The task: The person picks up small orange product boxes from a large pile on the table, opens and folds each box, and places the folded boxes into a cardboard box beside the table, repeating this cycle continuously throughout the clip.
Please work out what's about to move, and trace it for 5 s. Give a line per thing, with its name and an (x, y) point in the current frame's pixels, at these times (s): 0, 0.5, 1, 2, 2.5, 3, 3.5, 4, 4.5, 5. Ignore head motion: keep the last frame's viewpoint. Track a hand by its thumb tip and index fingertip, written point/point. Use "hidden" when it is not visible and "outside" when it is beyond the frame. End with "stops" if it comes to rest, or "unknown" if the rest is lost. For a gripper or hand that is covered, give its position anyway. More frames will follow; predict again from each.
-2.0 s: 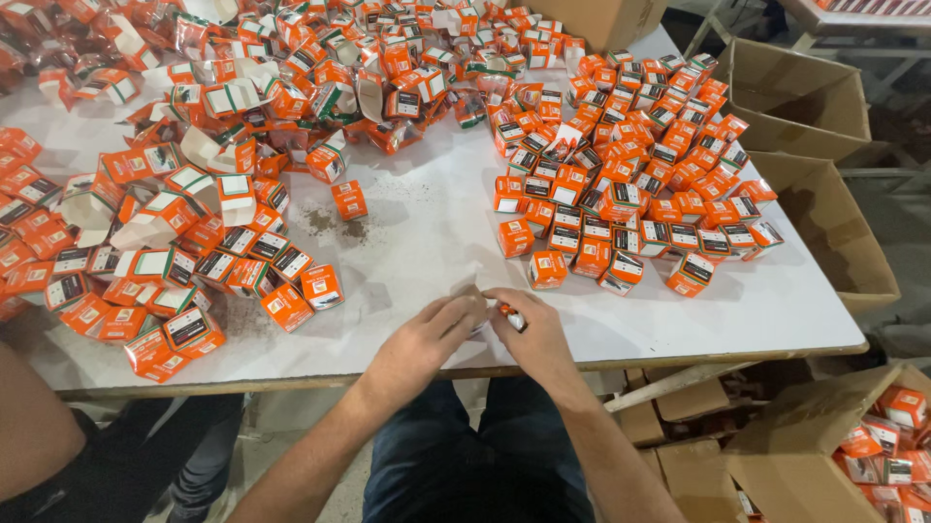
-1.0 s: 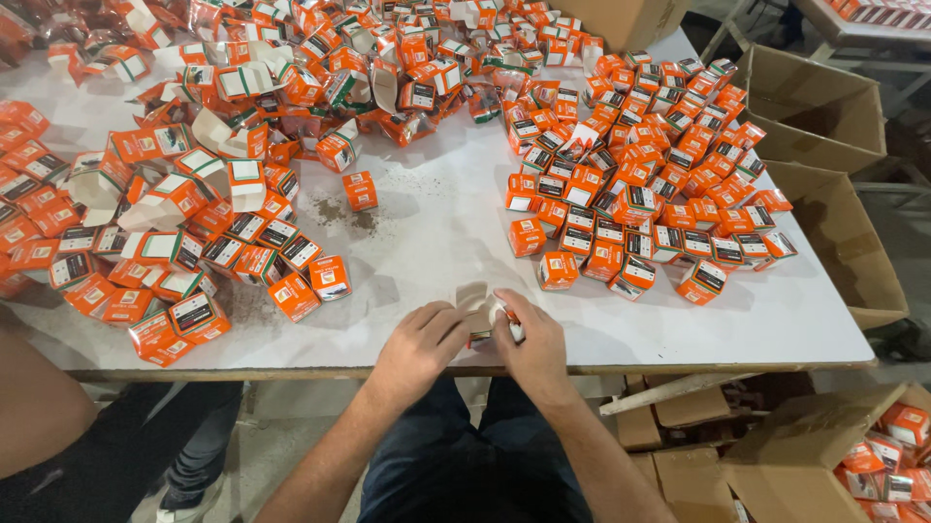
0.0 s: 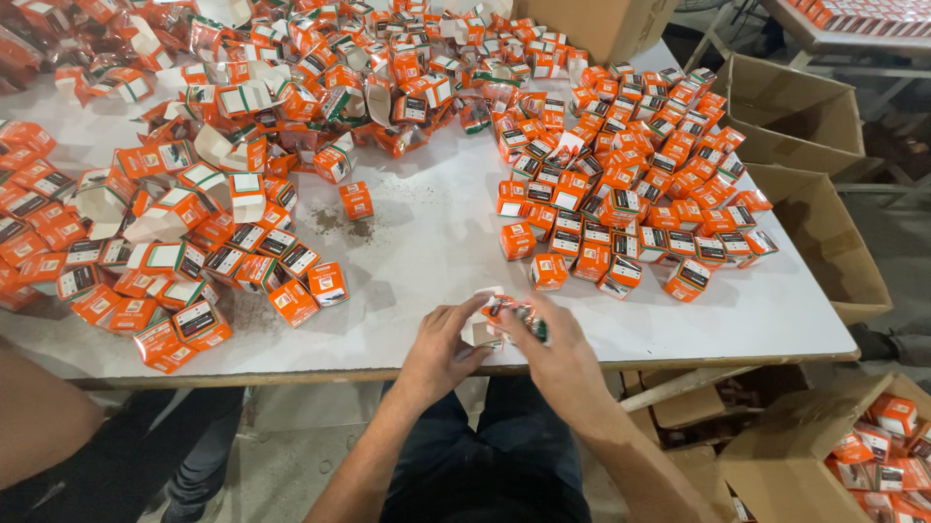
small orange product box: (484, 328) (486, 324) (485, 329) (487, 324) (492, 330) (491, 330) (531, 297) (537, 304) (538, 287) (528, 275)
orange plastic packet: (515, 315) (492, 331) hidden hidden hidden hidden hidden hidden hidden hidden
left hand: (484, 355)/(483, 298) (489, 361)/(485, 311) (490, 361)/(487, 321) (486, 348)/(483, 327) (487, 355)/(472, 328) (484, 357)/(482, 332) (520, 319)/(527, 285) (513, 328)/(520, 305) (514, 303)/(524, 281) (371, 161)/(355, 111)
right hand: (531, 344)/(508, 314) (505, 349)/(490, 324) (502, 342)/(491, 322) (498, 337)/(493, 317) (504, 349)/(496, 323) (496, 345)/(491, 330) (531, 315)/(540, 284) (538, 321)/(537, 308) (541, 314)/(537, 294) (544, 328)/(547, 307)

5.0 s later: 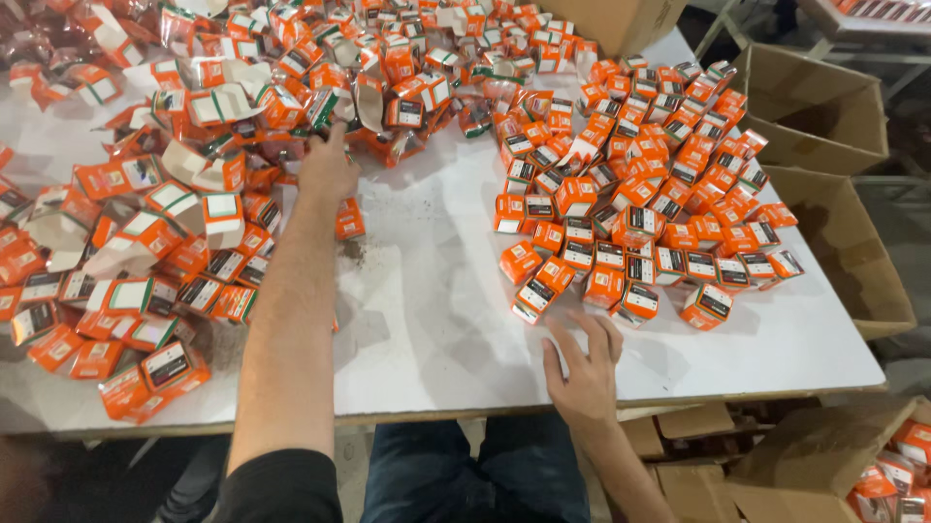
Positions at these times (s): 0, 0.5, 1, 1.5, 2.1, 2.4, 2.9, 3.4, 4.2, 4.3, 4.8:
small orange product box: hidden hidden hidden hidden hidden hidden hidden hidden (383, 271) (375, 271) (495, 339)
orange plastic packet: hidden hidden hidden hidden hidden hidden (415, 302) (395, 323) (460, 353) (472, 353) (531, 353)
small orange product box: hidden hidden hidden hidden hidden hidden (432, 253) (416, 274) stops
orange plastic packet: hidden hidden hidden hidden hidden hidden (455, 212) (433, 228) stops
left hand: (364, 160)/(346, 106) (435, 193)/(440, 177) (473, 164)/(428, 93) (454, 169)/(451, 153) (558, 140)/(561, 98) (537, 129)/(536, 105) (471, 182)/(471, 161) (366, 144)/(360, 120) (386, 314)/(366, 257) (376, 304)/(354, 254) (478, 375)/(485, 336)
right hand: (548, 343)/(551, 322) (546, 347)/(549, 329) (543, 351)/(546, 334) (544, 367)/(547, 347) (552, 389)/(554, 385) (572, 382)/(575, 378) (550, 387)/(552, 372) (406, 328)/(394, 297) (460, 370)/(450, 352) (474, 356)/(456, 339) (527, 326)/(520, 327)

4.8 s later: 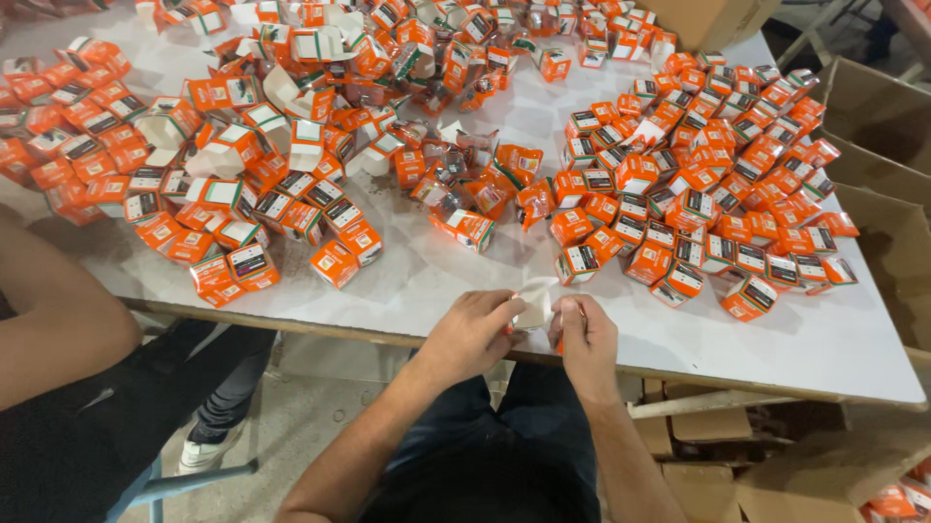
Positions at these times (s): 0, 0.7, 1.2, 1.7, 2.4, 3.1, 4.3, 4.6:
small orange product box: (529, 308) (527, 323) (534, 317) (528, 307) (531, 307) (531, 323) (630, 285) (631, 282)
orange plastic packet: (559, 334) (557, 318) (556, 305) (526, 313) (531, 309) hidden hidden hidden
orange plastic packet: (534, 202) (534, 202) (534, 202) (534, 202) (534, 202) (534, 202) (534, 202) (549, 218)
left hand: (509, 338)/(522, 301) (518, 366)/(514, 320) (533, 340)/(534, 285) (525, 339)/(527, 296) (519, 336)/(525, 311) (518, 342)/(511, 319) (513, 198)/(497, 166) (536, 222)/(543, 203)
right hand: (562, 302)/(555, 303) (551, 305)/(550, 296) (562, 318)/(577, 297) (537, 315)/(535, 298) (542, 325)/(543, 295) (541, 338)/(532, 313) (620, 312)/(636, 288) (578, 317)/(607, 280)

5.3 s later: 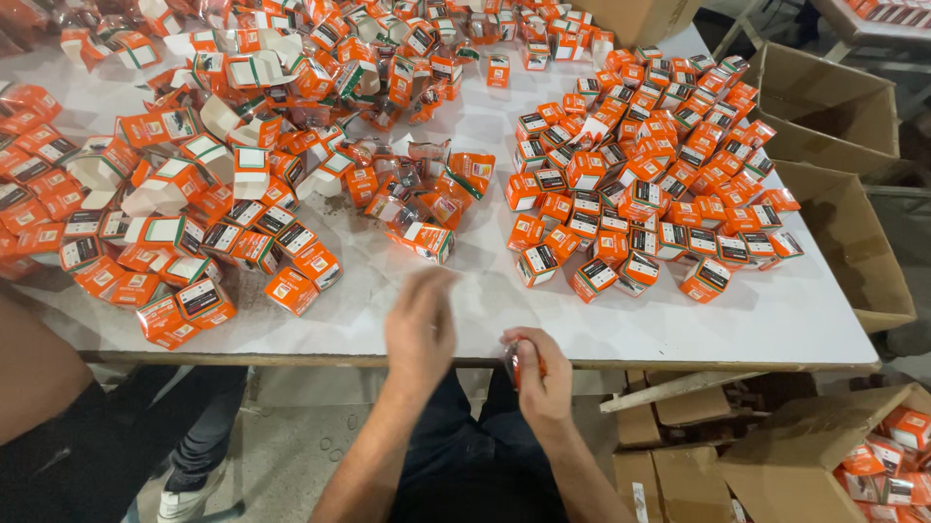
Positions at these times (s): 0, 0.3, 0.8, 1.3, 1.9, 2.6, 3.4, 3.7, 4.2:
small orange product box: (428, 241) (430, 242) (500, 341) (496, 326) (488, 320) (495, 317) (497, 320) (502, 319) (495, 326)
orange plastic packet: (516, 363) (539, 375) (537, 339) (533, 325) (502, 318) (499, 321) hidden hidden hidden
left hand: (443, 296)/(451, 275) (417, 223)/(393, 194) (475, 361)/(484, 352) (497, 347)/(488, 316) (493, 344)/(490, 293) (498, 348)/(492, 311) (488, 349)/(491, 324) (492, 352)/(486, 330) (489, 346)/(475, 313)
right hand: (527, 341)/(510, 336) (551, 350)/(534, 368) (513, 332)/(529, 324) (511, 320)/(532, 297) (512, 344)/(501, 311) (499, 337)/(505, 312) (510, 339)/(505, 314) (507, 326)/(521, 298) (501, 336)/(501, 318)

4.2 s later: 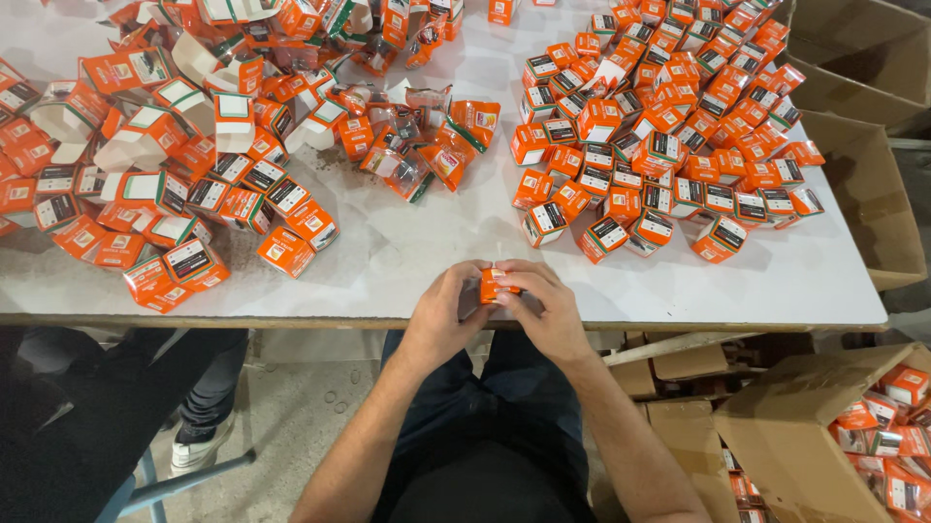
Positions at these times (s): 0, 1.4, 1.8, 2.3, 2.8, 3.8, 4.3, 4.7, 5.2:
small orange product box: (498, 286) (559, 225) stops
orange plastic packet: (448, 157) (445, 280) (479, 286) (521, 293) (524, 293) (531, 292) (492, 277) (489, 286) (491, 292)
small orange product box: (319, 123) (315, 114) (343, 79) (473, 263) (509, 288) (485, 283) (478, 286) (489, 280) (489, 282)
left hand: (490, 306)/(476, 273) (339, 117)/(328, 88) (342, 89)/(333, 66) (477, 299)/(484, 251) (470, 326)/(487, 301) (484, 309)/(481, 257) (490, 311)/(476, 255) (494, 311)/(484, 273) (477, 312)/(484, 279)
right hand: (503, 296)/(503, 278) (433, 291)/(456, 253) (463, 291)/(442, 261) (503, 276)/(505, 256) (512, 284)/(512, 258) (531, 314)/(540, 277) (494, 301)/(492, 275) (498, 304)/(502, 276) (490, 311)/(496, 281)

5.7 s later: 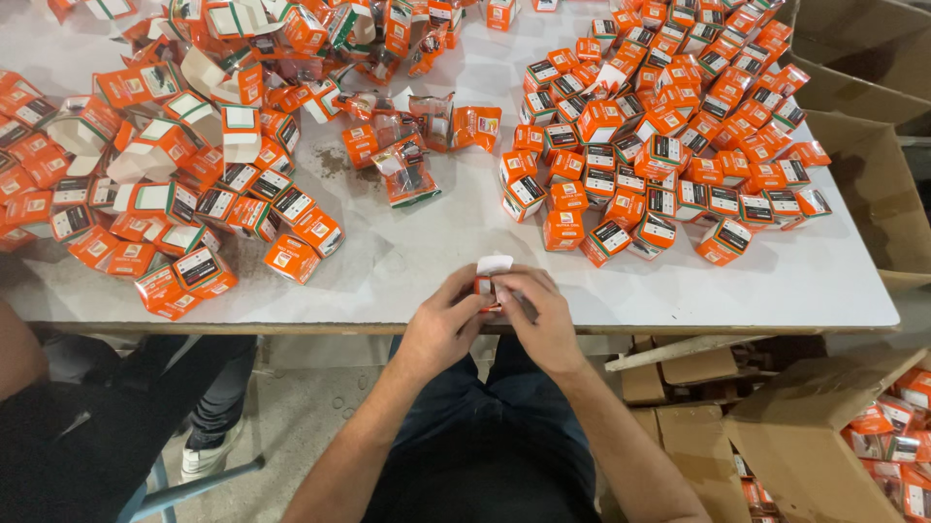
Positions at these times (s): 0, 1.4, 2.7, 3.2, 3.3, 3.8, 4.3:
small orange product box: (492, 288) (495, 292) (620, 241) stops
orange plastic packet: (476, 126) (476, 126) (498, 270) (482, 301) (479, 300) (508, 281) (523, 288)
small orange product box: hidden hidden hidden hidden hidden (452, 260) (493, 275)
left hand: (479, 318)/(487, 299) (480, 313)/(485, 299) (495, 261)/(485, 255) (370, 167)/(366, 159) (295, 128)/(296, 115) (437, 259)/(442, 246) (487, 288)/(503, 268)
right hand: (502, 295)/(497, 277) (504, 320)/(492, 296) (485, 294)/(508, 236) (473, 326)/(454, 268) (472, 315)/(456, 271) (513, 276)/(501, 261) (512, 273)/(513, 259)

